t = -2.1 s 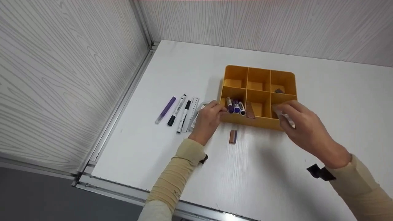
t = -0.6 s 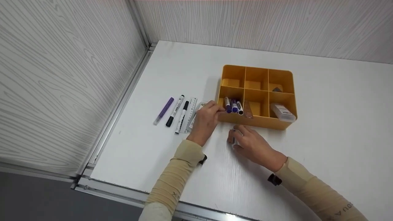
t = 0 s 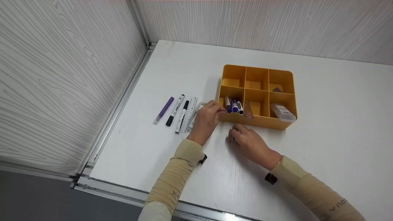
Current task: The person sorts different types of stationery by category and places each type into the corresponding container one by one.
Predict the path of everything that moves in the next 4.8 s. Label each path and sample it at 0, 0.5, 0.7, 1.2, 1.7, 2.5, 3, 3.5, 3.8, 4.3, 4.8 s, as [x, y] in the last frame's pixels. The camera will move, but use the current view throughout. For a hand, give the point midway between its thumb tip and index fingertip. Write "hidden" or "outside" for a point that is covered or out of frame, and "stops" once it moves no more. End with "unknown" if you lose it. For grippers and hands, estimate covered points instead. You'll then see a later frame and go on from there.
brown and gray eraser: [231, 137] [233, 137] [236, 137] [244, 137] [256, 131] [283, 104] [287, 90] [282, 86] hidden hidden hidden
right hand: [229, 136] [232, 135] [234, 135] [241, 138] [254, 131] [279, 104] [284, 90] [277, 85] [273, 86] [268, 86] [268, 85]

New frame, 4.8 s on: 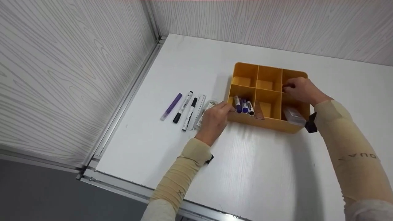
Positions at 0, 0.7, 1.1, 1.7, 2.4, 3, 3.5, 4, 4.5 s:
white marker with red cap: hidden hidden hidden hidden hidden [217, 113] [218, 114] [215, 112] [224, 97]
left hand: [226, 108] [227, 107] [227, 107] [227, 107] [224, 103] [208, 119] [207, 122] [208, 124] [215, 106]
right hand: [280, 86] [306, 89] [305, 113] [299, 124] stops

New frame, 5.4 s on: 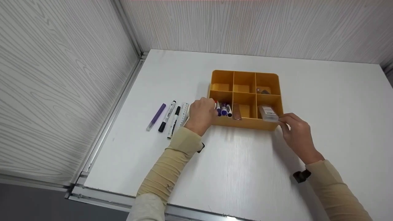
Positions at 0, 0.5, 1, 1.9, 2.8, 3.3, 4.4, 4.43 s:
clear plastic compass case: hidden hidden hidden [192, 117] [192, 117] [192, 115] [221, 96] [224, 96]
left hand: [210, 106] [211, 104] [202, 101] [185, 120] [186, 123] [186, 120] [214, 99] [217, 99]

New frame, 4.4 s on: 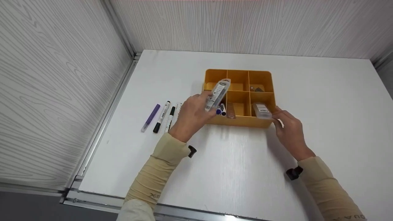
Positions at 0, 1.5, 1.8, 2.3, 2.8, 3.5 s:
clear plastic compass case: [217, 95] [266, 105] hidden hidden hidden [263, 107]
left hand: [210, 98] [261, 106] [266, 106] [267, 109] [267, 103] [231, 89]

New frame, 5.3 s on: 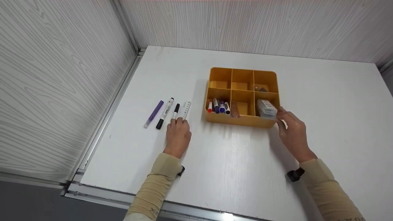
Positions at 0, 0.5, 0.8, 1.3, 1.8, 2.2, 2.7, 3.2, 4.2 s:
clear plastic ruler: [185, 110] [185, 110] [186, 110] [189, 111] [190, 112] [188, 104] [207, 88] [236, 92] hidden
left hand: [183, 124] [180, 120] [181, 121] [181, 119] [182, 118] [179, 109] [199, 98] [229, 104] [252, 109]

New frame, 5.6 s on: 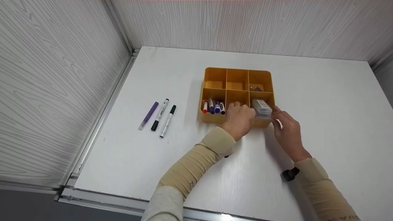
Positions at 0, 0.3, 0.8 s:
left hand: [247, 118] [246, 116] [234, 104]

